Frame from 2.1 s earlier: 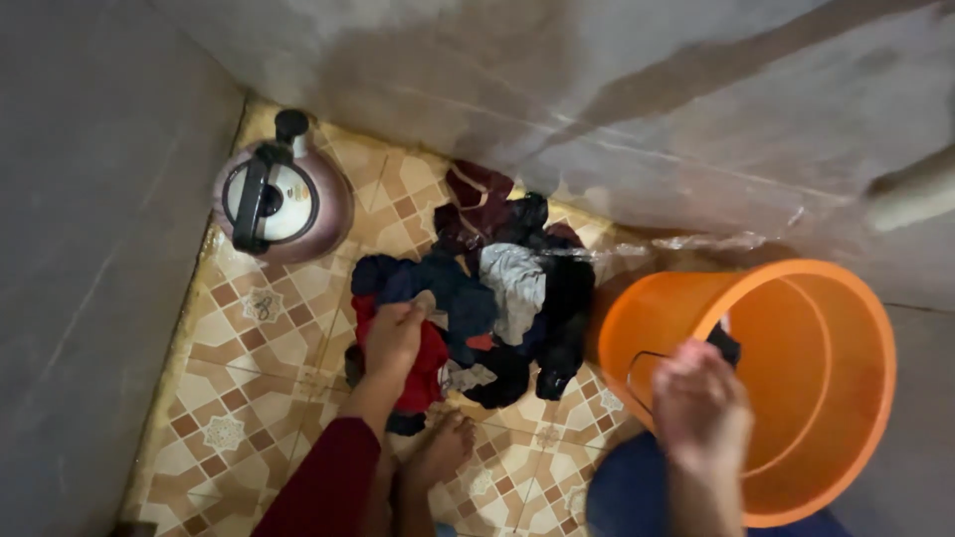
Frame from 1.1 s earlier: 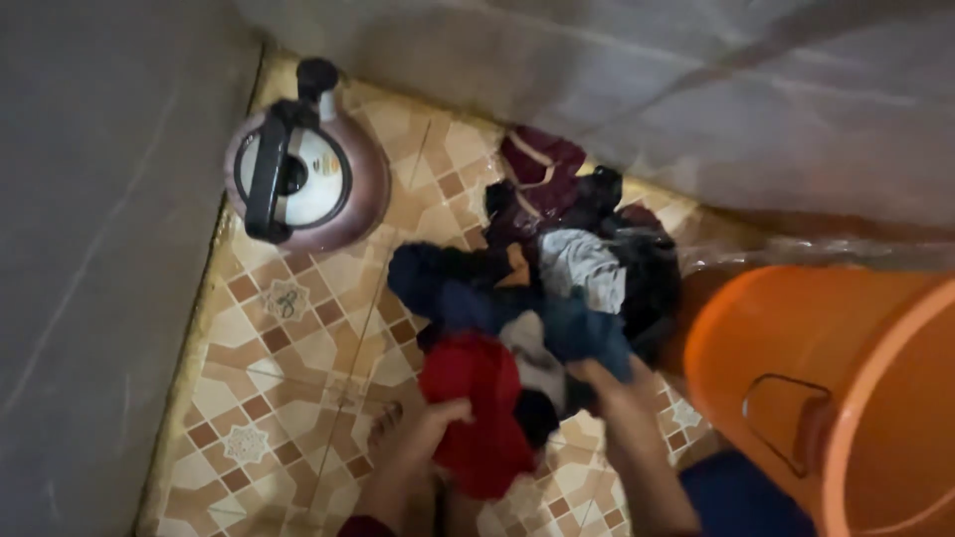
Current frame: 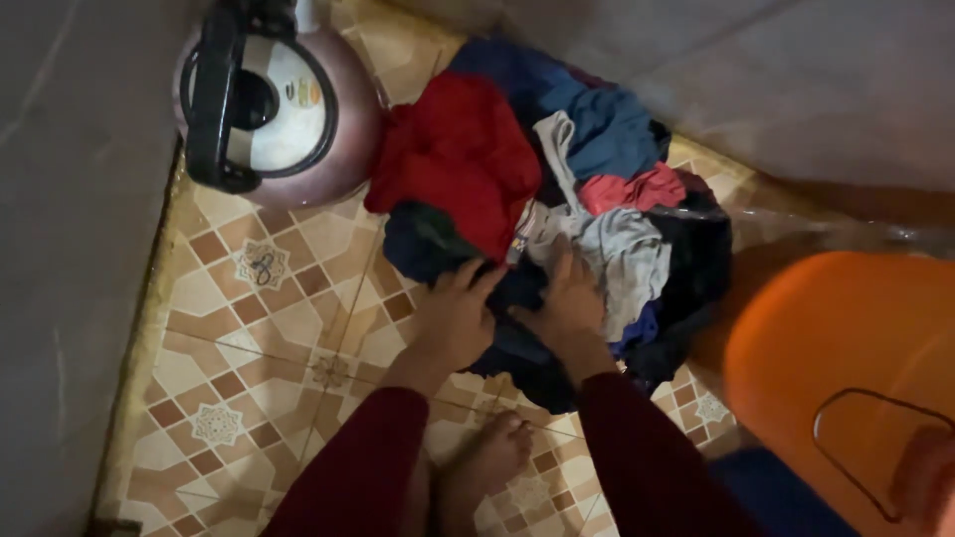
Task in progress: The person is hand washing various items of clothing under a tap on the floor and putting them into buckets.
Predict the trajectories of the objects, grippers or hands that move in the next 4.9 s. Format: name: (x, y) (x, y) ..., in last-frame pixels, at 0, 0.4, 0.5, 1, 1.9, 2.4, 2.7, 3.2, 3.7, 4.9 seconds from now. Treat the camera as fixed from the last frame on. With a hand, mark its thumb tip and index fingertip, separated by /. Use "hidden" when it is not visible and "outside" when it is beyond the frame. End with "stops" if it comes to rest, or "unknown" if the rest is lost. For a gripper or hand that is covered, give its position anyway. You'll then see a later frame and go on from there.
royal blue cloth: (639, 328) (639, 328) (639, 328) (639, 328) (637, 352) (636, 359) (672, 329) (551, 209) (565, 260) (872, 180)
light grey garment: (622, 261) (589, 254) (580, 262) (611, 199) (611, 199) (611, 199) (611, 199) (611, 199) (611, 199) hidden
blue and yellow plaid garment: hidden hidden hidden hidden (508, 333) (558, 366) (578, 357) (476, 251) (474, 290) hidden
left hand: (479, 313)/(499, 263) (490, 296)/(497, 234) (494, 312)/(505, 260) (464, 328)/(486, 289) (490, 302)/(477, 248) (494, 363)/(464, 290) (541, 393)/(510, 298) (457, 334)/(456, 326) (485, 373)/(483, 377) unknown
right hand: (514, 307)/(564, 237) (606, 244)/(662, 226) (587, 246)/(624, 229) (564, 308)/(561, 285) (537, 344)/(610, 333) (622, 374)/(627, 367) (659, 372)/(670, 341) (563, 303)/(587, 286) (566, 313)/(607, 274) outside

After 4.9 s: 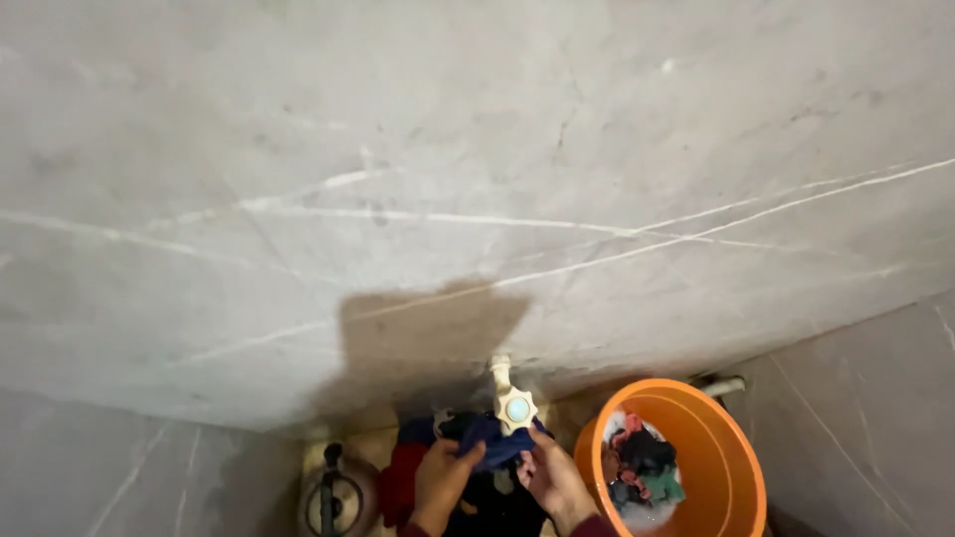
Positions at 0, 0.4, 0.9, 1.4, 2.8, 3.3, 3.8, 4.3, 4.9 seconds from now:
royal blue cloth: (497, 443) (495, 459) (501, 476) (547, 443) (538, 513) (411, 486) (343, 501) (311, 496) (320, 510)
left hand: (478, 445)/(460, 449) (483, 444)/(480, 441) (500, 445)/(502, 439) (488, 416)/(492, 416) (291, 381)/(367, 383) (124, 345)/(283, 344) outside/(191, 322) outside/(177, 331) outside/(178, 318)
right hand: (534, 429)/(534, 435) (547, 448)/(542, 435) (525, 472)/(523, 469) (556, 449)/(558, 452) (545, 516)/(555, 510) (388, 482)/(398, 412) (246, 452)/(202, 343) (249, 442)/(191, 342) (233, 433)/(167, 351)

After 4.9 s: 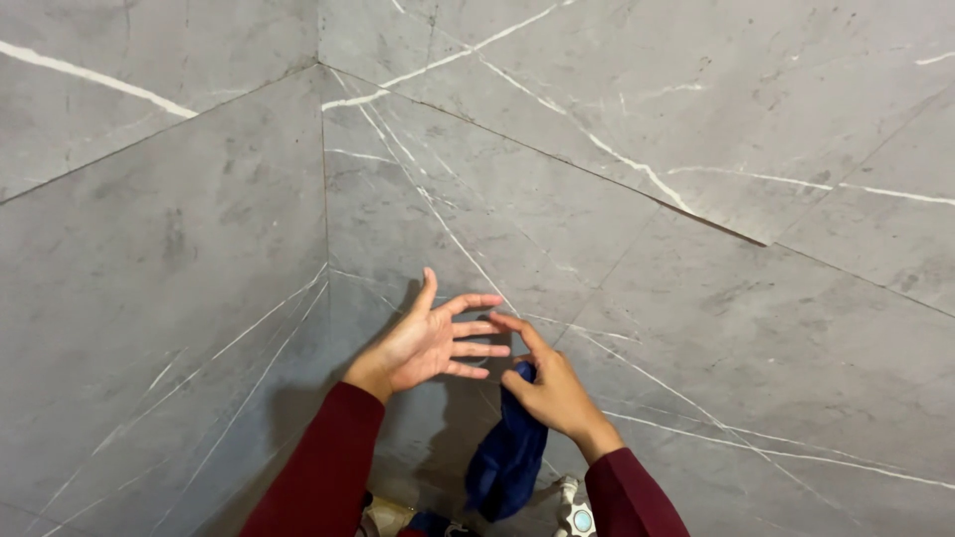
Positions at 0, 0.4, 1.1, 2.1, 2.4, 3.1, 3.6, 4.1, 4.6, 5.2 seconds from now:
royal blue cloth: (506, 450) (515, 419) (512, 426) (487, 395) (462, 369) (482, 375) (531, 400) (508, 484) outside (510, 533)
left hand: (425, 268)/(499, 300) (417, 261)/(491, 295) (359, 344)/(361, 343) (370, 381)/(365, 374) (395, 345)/(406, 292) (422, 336)/(441, 267) (407, 323)/(416, 272) (481, 507)/(485, 488) (517, 536)/(510, 532) (501, 512)/(505, 509)
right hand: (508, 373)/(498, 314) (521, 363)/(508, 308) (527, 368)/(510, 314) (484, 342)/(455, 285) (467, 319)/(439, 256) (482, 317)/(454, 260) (518, 335)/(488, 294) (520, 460)/(513, 435) (538, 534)/(539, 524) outside

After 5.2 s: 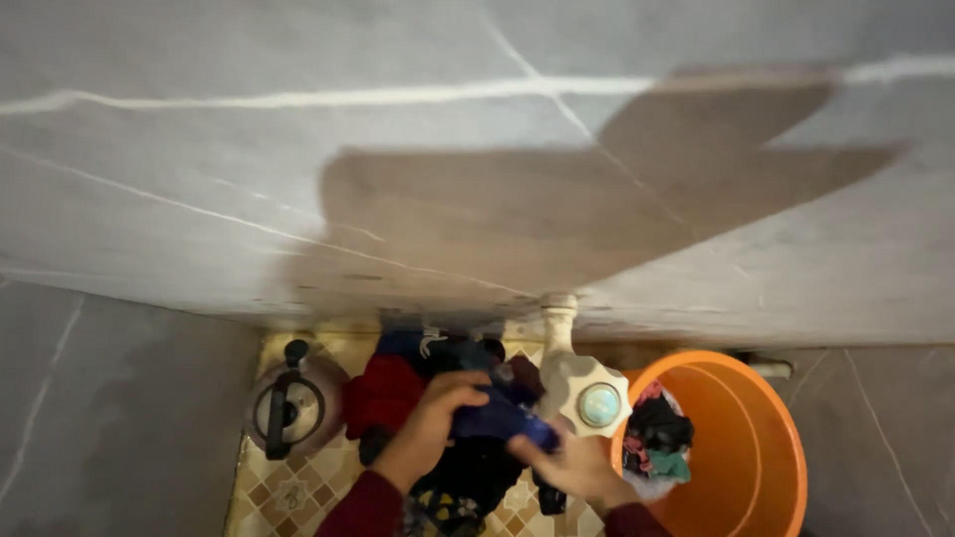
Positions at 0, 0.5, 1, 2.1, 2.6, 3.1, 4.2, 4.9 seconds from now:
royal blue cloth: (500, 418) (470, 415) (489, 416) (518, 416) (512, 405) (497, 401) (490, 391) (526, 423)
left hand: (478, 403)/(484, 391) (439, 408)/(439, 404) (459, 379)/(445, 399) (521, 378)/(522, 399) (507, 393)/(508, 390) (485, 354)/(481, 344) (430, 355)/(419, 343) (499, 400)/(497, 414)
right hand: (517, 440)/(524, 432) (534, 438)/(536, 412) (604, 398)/(584, 394) (633, 384)/(602, 380) (604, 413)/(593, 405) (531, 413)/(533, 400) (562, 424)/(557, 442) (573, 409)/(574, 386)

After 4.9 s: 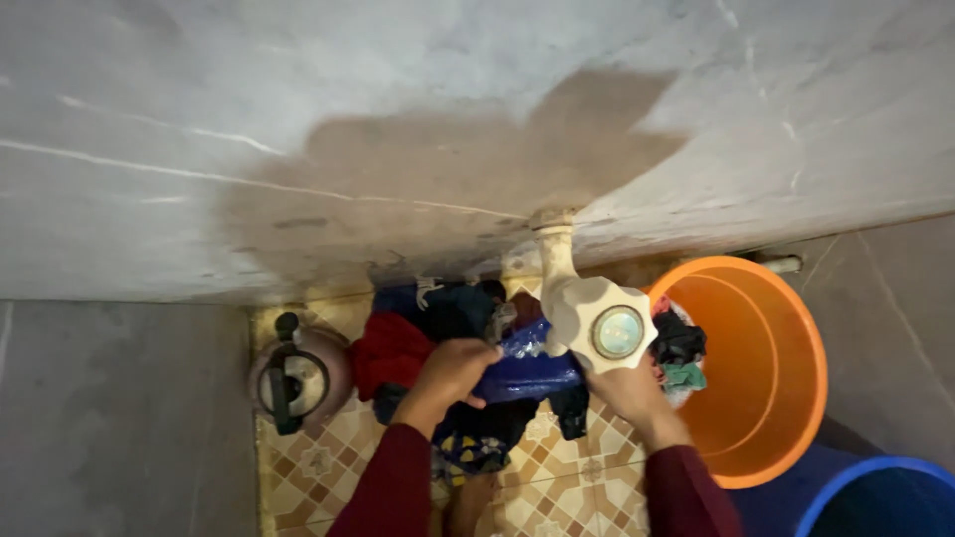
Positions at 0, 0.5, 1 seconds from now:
royal blue cloth: (525, 368) (500, 366) (514, 353)
left hand: (495, 347)/(495, 361) (485, 332)/(508, 347) (506, 326)/(522, 343)
right hand: (573, 350)/(573, 326) (508, 354)/(511, 348) (526, 338)/(534, 327)

